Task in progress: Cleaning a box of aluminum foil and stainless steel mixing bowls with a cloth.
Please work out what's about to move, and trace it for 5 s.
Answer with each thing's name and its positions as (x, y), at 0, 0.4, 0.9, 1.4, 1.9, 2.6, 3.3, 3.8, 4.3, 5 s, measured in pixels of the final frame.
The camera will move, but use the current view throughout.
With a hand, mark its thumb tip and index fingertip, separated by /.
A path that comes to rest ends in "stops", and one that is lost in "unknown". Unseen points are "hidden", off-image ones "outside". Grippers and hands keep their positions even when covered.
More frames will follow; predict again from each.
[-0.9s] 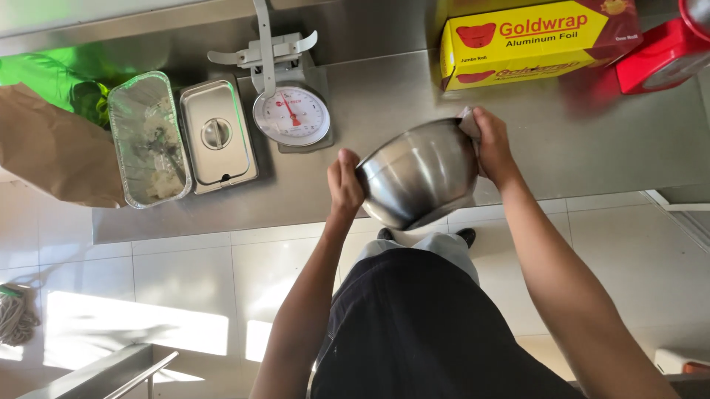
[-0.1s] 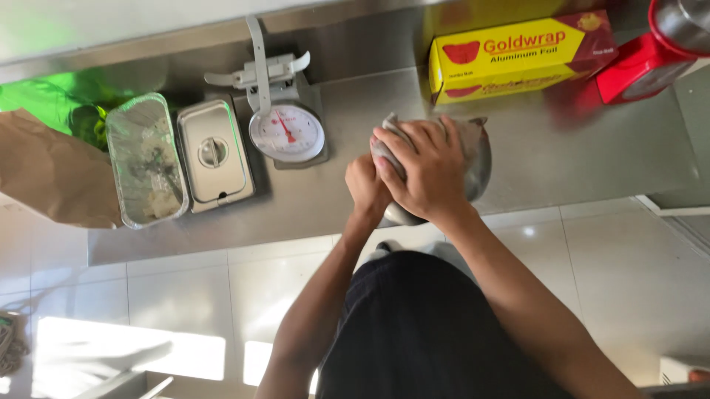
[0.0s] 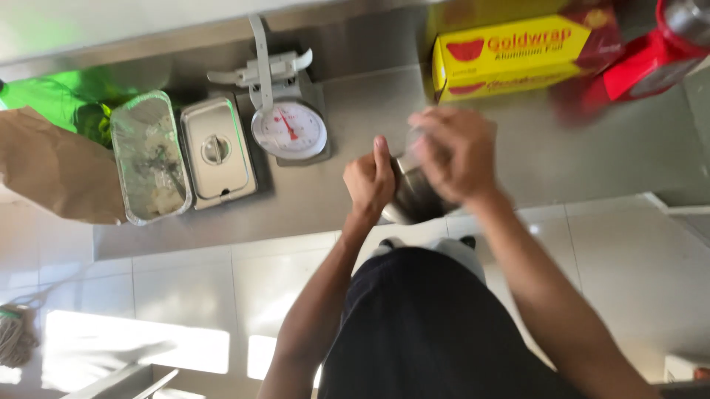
stainless steel mixing bowl: (422, 183) (452, 171) (539, 122) (594, 162) (568, 192) (475, 196) (520, 151) (571, 131) (581, 118) (617, 128)
gray cleaning cloth: (424, 142) (491, 113) (636, 114) (690, 106) (641, 145) (541, 197) (579, 177) (649, 172) (686, 138) (516, 192)
left hand: (377, 137)/(385, 167) (419, 122)/(417, 158) (464, 111)/(475, 137) (547, 123)/(542, 150) (537, 149)/(526, 185) (414, 211)/(432, 240) (445, 183)/(461, 210) (604, 140)/(575, 156) (596, 172)/(565, 171) (506, 194)/(496, 188)
right hand: (419, 138)/(413, 119) (482, 132)/(481, 104) (651, 95)/(625, 91) (707, 91)/(676, 107) (627, 164)/(628, 130) (536, 225)/(526, 199) (598, 173)/(589, 159) (665, 124)/(639, 135) (680, 122)/(679, 124) (555, 185)/(547, 157)

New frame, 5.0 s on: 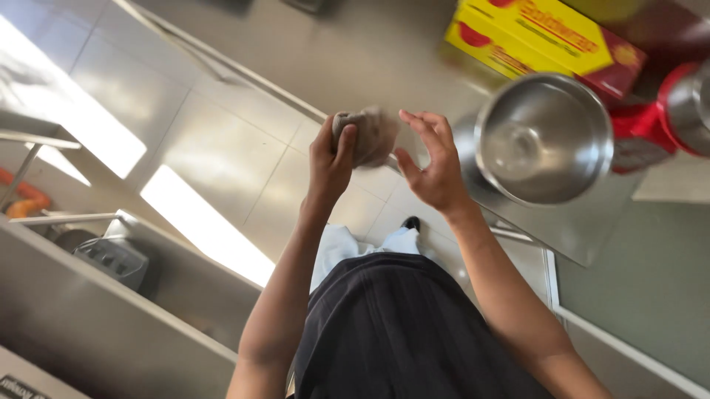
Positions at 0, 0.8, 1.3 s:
gray cleaning cloth: (367, 136) (196, 154) (169, 80)
left hand: (352, 127)/(356, 122) (184, 151)/(164, 135) (165, 78)/(159, 59)
right hand: (396, 149)/(402, 112) (210, 161)/(215, 140) (178, 110)/(148, 52)

